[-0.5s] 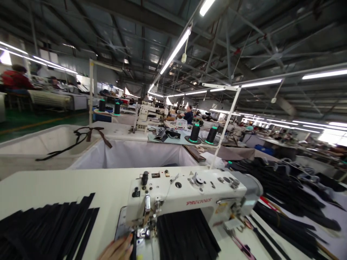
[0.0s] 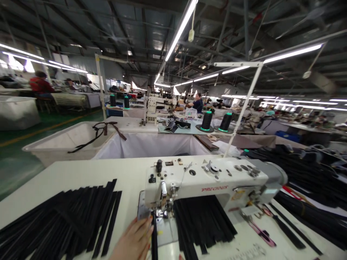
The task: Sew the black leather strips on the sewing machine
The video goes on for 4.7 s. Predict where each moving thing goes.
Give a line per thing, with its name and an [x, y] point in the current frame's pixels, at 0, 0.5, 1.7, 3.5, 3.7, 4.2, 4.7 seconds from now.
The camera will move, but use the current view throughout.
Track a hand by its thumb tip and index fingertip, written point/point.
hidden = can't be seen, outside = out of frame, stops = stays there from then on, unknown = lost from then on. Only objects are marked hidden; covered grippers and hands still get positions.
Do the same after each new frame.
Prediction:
black leather strip: [155, 238] [155, 237] [156, 211] [124, 207] stops
black leather strip: hidden hidden hidden [156, 251] [156, 243] stops
left hand: [145, 238]/[155, 227] [145, 239]/[156, 227] [147, 228]/[155, 217] [142, 241]/[155, 227] [148, 243]/[156, 225] [148, 237]/[156, 223] [148, 241]/[156, 226]

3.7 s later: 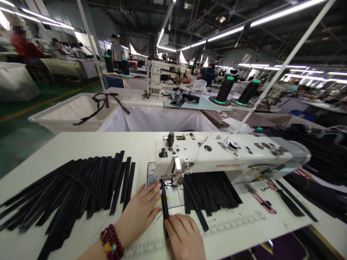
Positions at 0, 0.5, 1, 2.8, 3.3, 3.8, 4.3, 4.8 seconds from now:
black leather strip: [165, 208] [165, 205] [165, 207] hidden [137, 185] [162, 217] [164, 210] [165, 208]
right hand: [172, 231]/[165, 223] [168, 231]/[163, 221] [163, 240]/[165, 229] [168, 226]/[162, 223] [160, 241]/[153, 237] unknown

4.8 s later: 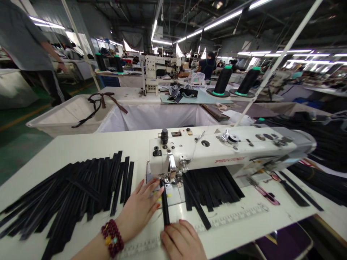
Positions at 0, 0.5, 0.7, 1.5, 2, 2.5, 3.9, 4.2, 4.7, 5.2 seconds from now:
black leather strip: [165, 207] [166, 209] [166, 209] [165, 195] [163, 187] [162, 185] [135, 176] stops
black leather strip: [198, 207] [198, 207] [198, 207] [198, 207] [198, 207] [198, 207] [165, 212] [165, 209] [166, 214] [165, 201]
left hand: [158, 202]/[164, 189] [158, 204]/[164, 188] [158, 204]/[164, 189] [158, 196]/[162, 186] [157, 194]/[161, 188] [156, 190]/[162, 183] [158, 206]/[164, 194] [158, 201]/[164, 190] [159, 209]/[164, 196] [158, 197]/[162, 187]
right hand: [168, 240]/[162, 235] [173, 259]/[167, 241] [175, 246]/[167, 244] [161, 234]/[165, 218] [159, 212]/[161, 198] [169, 208]/[167, 198] [174, 238]/[167, 237] [171, 238]/[165, 234] [173, 256]/[167, 244] [162, 237]/[165, 223]

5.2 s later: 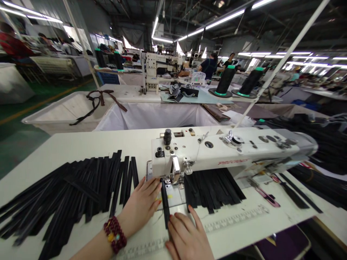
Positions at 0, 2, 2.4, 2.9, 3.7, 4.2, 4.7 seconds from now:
black leather strip: [165, 202] [159, 217] [166, 206] [165, 206] [165, 199] [164, 191] [164, 184]
left hand: [158, 198]/[163, 187] [149, 213]/[153, 212] [158, 206]/[163, 193] [156, 200]/[163, 190] [158, 201]/[163, 189] [157, 194]/[161, 188] [157, 193]/[162, 187]
right hand: [163, 239]/[165, 225] [164, 255]/[155, 247] [176, 234]/[167, 226] [173, 227]/[166, 223] [164, 235]/[166, 221] [169, 207]/[163, 200] [166, 191]/[162, 185]

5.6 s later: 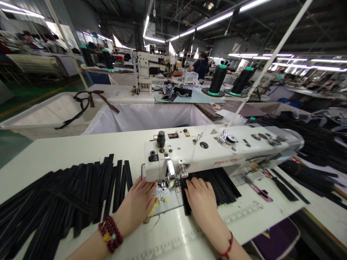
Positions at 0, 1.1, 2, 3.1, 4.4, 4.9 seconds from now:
black leather strip: [144, 173] [128, 179] stops
black leather strip: [186, 200] [161, 218] [162, 209] [160, 195] hidden [142, 176]
left hand: [154, 196]/[157, 191] [148, 213]/[158, 202] [154, 207]/[160, 194] [153, 199]/[158, 190] unknown
right hand: [190, 185]/[187, 183] [169, 243]/[161, 236] [162, 238]/[160, 223] [164, 210]/[161, 206] [174, 222]/[165, 215] [175, 221]/[167, 214]

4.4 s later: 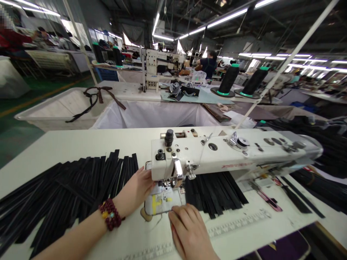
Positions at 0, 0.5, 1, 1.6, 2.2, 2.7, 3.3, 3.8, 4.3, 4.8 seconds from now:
black leather strip: hidden [146, 174] [161, 220] [165, 213] [165, 213] [166, 219] [164, 203] [163, 195] [162, 188] [151, 174]
right hand: [177, 222]/[168, 215] [177, 222]/[169, 214] outside [172, 246]/[163, 239] [169, 245]/[163, 236] outside/[165, 250] [162, 236]/[163, 224] [162, 214]/[161, 202] [165, 199]/[160, 195] [192, 208]/[192, 203]

